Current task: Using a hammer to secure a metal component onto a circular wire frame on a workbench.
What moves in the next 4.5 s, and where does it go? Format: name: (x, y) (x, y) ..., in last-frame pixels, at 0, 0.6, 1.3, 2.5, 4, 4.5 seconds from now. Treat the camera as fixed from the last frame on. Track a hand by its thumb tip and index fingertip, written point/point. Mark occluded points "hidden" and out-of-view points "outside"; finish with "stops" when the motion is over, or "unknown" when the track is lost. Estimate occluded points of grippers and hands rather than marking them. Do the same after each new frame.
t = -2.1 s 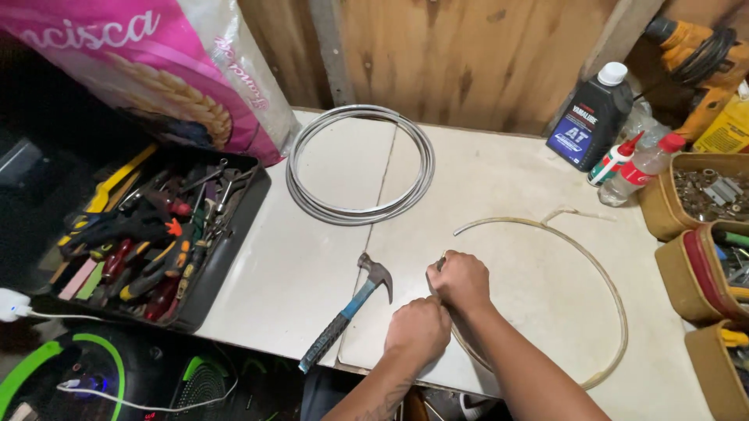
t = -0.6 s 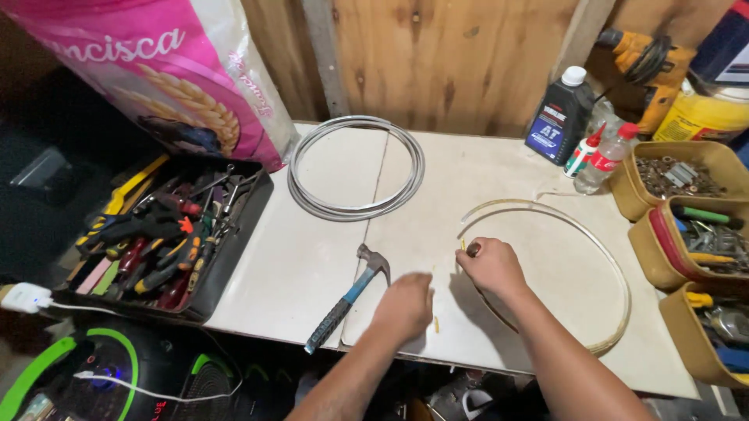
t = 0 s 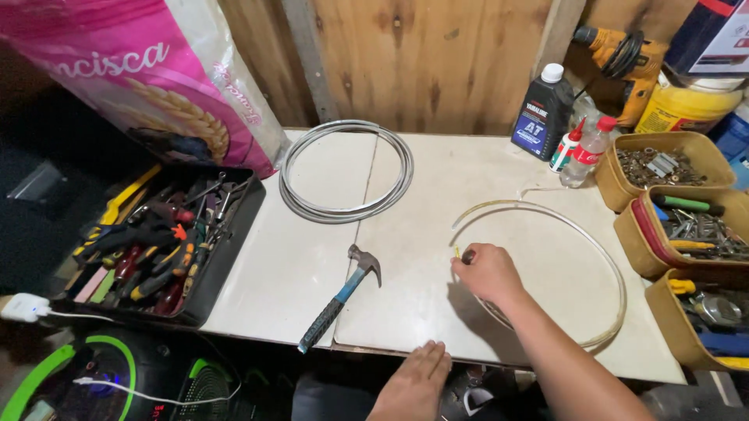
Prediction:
claw hammer with blue and black handle: (348, 290) (348, 290) (348, 290) (346, 293) (426, 311) (354, 308)
yellowish open wire ring: (538, 276) (503, 268) stops
short screwdriver with dark red handle: (468, 256) (555, 291) (493, 311) (460, 292) (456, 292) (466, 289)
left hand: (438, 390)/(450, 356) (370, 372)/(364, 360) (422, 319)/(427, 302) (339, 318)/(328, 297) (421, 342)/(416, 310) (355, 332)/(344, 309)
right hand: (455, 260)/(468, 275) (530, 285)/(529, 283) (478, 319)/(475, 299) (455, 306)/(461, 277) (449, 302)/(451, 285) (456, 297)/(465, 276)

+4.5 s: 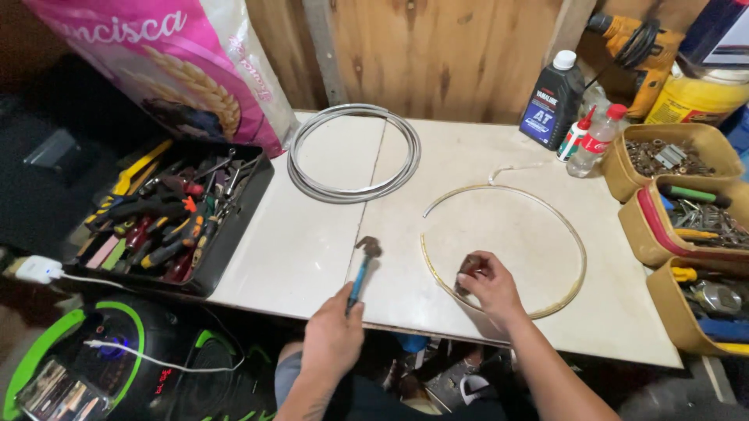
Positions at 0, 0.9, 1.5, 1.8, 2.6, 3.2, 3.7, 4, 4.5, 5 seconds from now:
claw hammer with blue and black handle: (357, 284) (335, 271) (335, 271) (402, 277) (450, 295) (446, 295) (456, 301) (441, 290) (407, 295) (398, 302)
short screwdriver with dark red handle: (468, 270) (484, 280) (474, 281) (470, 280) (471, 282) (474, 285) (473, 287) (474, 282) (445, 278) (455, 280)
left hand: (358, 306)/(348, 284) (334, 298)/(328, 274) (336, 298)/(328, 274) (398, 306)/(394, 278) (439, 327)/(440, 297) (438, 328)/(436, 292) (443, 335)/(442, 299) (430, 328)/(428, 294) (402, 326)/(398, 299) (396, 330)/(391, 304)
right hand: (458, 278)/(468, 258) (482, 291)/(487, 263) (471, 293)/(474, 268) (467, 293)/(468, 269) (468, 293)/(465, 277) (467, 296)/(468, 276) (469, 296)/(467, 284) (468, 295)/(471, 271) (439, 291)/(439, 269) (451, 289)/(449, 270)

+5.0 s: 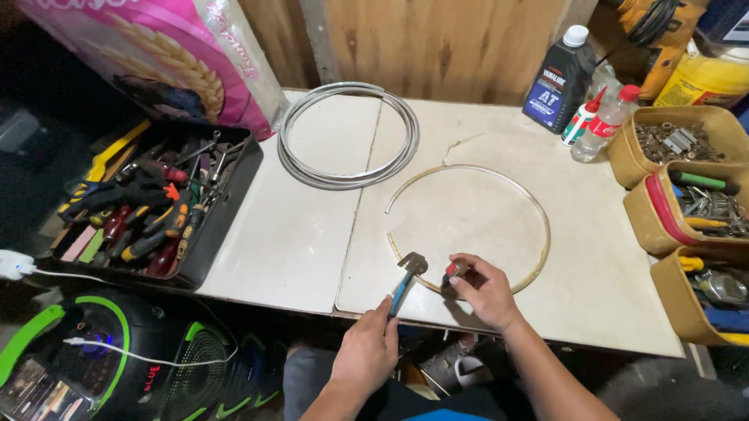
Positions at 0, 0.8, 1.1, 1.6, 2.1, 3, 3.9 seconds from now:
claw hammer with blue and black handle: (398, 295) (397, 294) (398, 294) (419, 287) (429, 294) (438, 309) (436, 294)
left hand: (395, 323)/(389, 296) (395, 323)/(388, 296) (395, 322)/(389, 295) (413, 319)/(410, 286) (420, 329)/(419, 295) (420, 345)/(424, 311) (428, 328)/(428, 292)
right hand: (451, 279)/(450, 260) (461, 283)/(461, 259) (458, 286)/(457, 261) (455, 289)/(448, 268) (457, 285)/(454, 262) (452, 289)/(448, 283) (457, 285)/(456, 270)

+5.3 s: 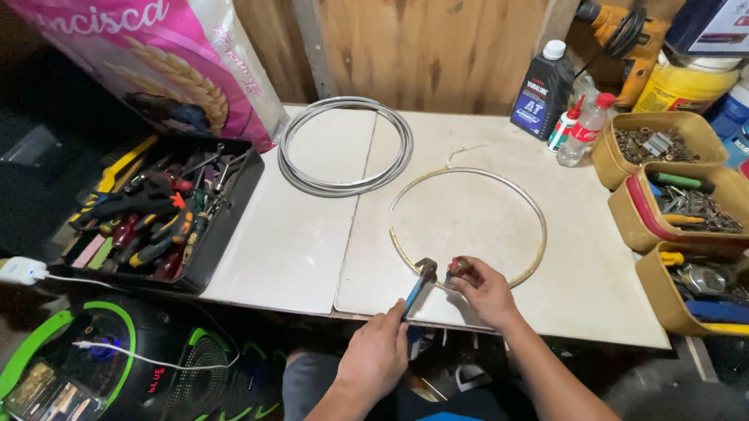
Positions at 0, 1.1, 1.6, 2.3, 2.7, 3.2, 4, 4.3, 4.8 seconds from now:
claw hammer with blue and black handle: (411, 298) (403, 282) (434, 283) (418, 277) (413, 282) (408, 276) (409, 276) (426, 269) (450, 282)
short screwdriver with dark red handle: (456, 269) (453, 263) (453, 267) (455, 263) (457, 262) (467, 257) (458, 263) stops
left hand: (406, 328)/(403, 299) (399, 311)/(396, 283) (422, 321)/(424, 286) (409, 310)/(407, 277) (405, 310)/(405, 284) (399, 303)/(400, 279) (402, 303)/(401, 277) (420, 301)/(418, 267) (431, 320)/(433, 285)
right hand: (452, 280)/(453, 263) (460, 277)/(448, 258) (450, 278)/(446, 269) (451, 274)/(450, 258) (455, 271)/(454, 253) (464, 266)/(464, 250) (457, 276)/(454, 253) (452, 276)/(449, 262) (452, 279)/(453, 265)

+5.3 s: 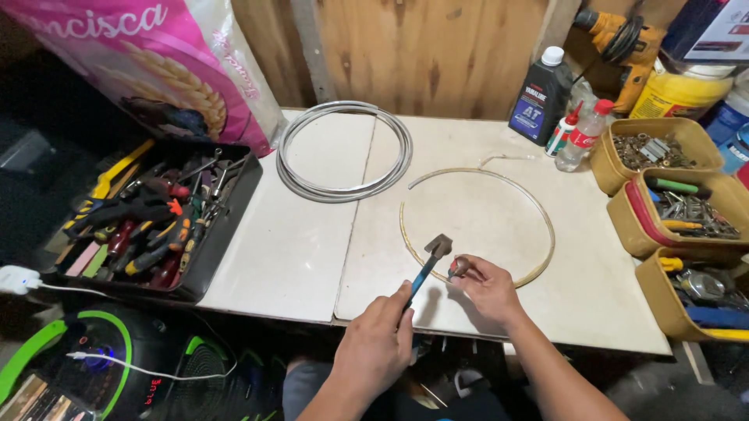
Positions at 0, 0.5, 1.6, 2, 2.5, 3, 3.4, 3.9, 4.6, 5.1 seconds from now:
claw hammer with blue and black handle: (417, 283) (403, 284) (410, 279) (433, 288) (431, 279) (418, 283) (417, 283) (433, 277) (437, 281) (344, 283)
left hand: (411, 315)/(409, 282) (397, 315)/(396, 285) (407, 309)/(403, 278) (423, 325)/(423, 289) (421, 313)/(422, 280) (410, 313)/(410, 286) (409, 314)/(408, 286) (427, 311)/(425, 277) (425, 316)/(427, 285) (340, 312)/(336, 289)

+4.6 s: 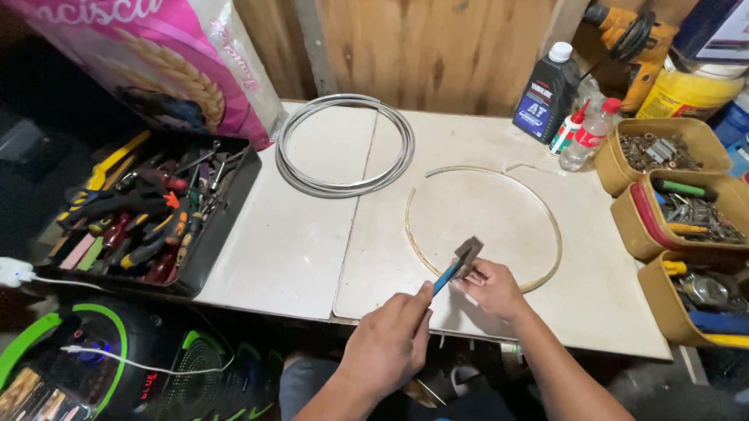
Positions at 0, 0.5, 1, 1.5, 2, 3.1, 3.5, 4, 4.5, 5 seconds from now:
claw hammer with blue and black handle: (440, 283) (345, 283) (297, 261) (355, 245) (389, 261) (388, 265) (385, 267) (386, 270) (423, 270) (435, 276)
short screwdriver with dark red handle: (462, 271) (461, 272) (464, 277) (461, 273) (477, 251) (454, 253) (466, 262) (467, 267) (464, 271) (469, 274)
left hand: (428, 319)/(430, 287) (341, 312)/(337, 289) (296, 285)/(288, 267) (352, 267)/(351, 248) (383, 284)/(383, 261) (383, 288)/(383, 268) (379, 287)/(380, 269) (381, 292)/(380, 271) (411, 297)/(415, 272) (418, 309)/(426, 278)
right hand: (455, 285)/(457, 277) (456, 286)/(456, 265) (453, 290)/(456, 270) (445, 282)/(450, 269) (469, 257)/(470, 246) (444, 260)/(453, 241) (455, 271)/(464, 250) (456, 278)/(466, 258) (459, 282)/(462, 259) (456, 284)/(458, 270)

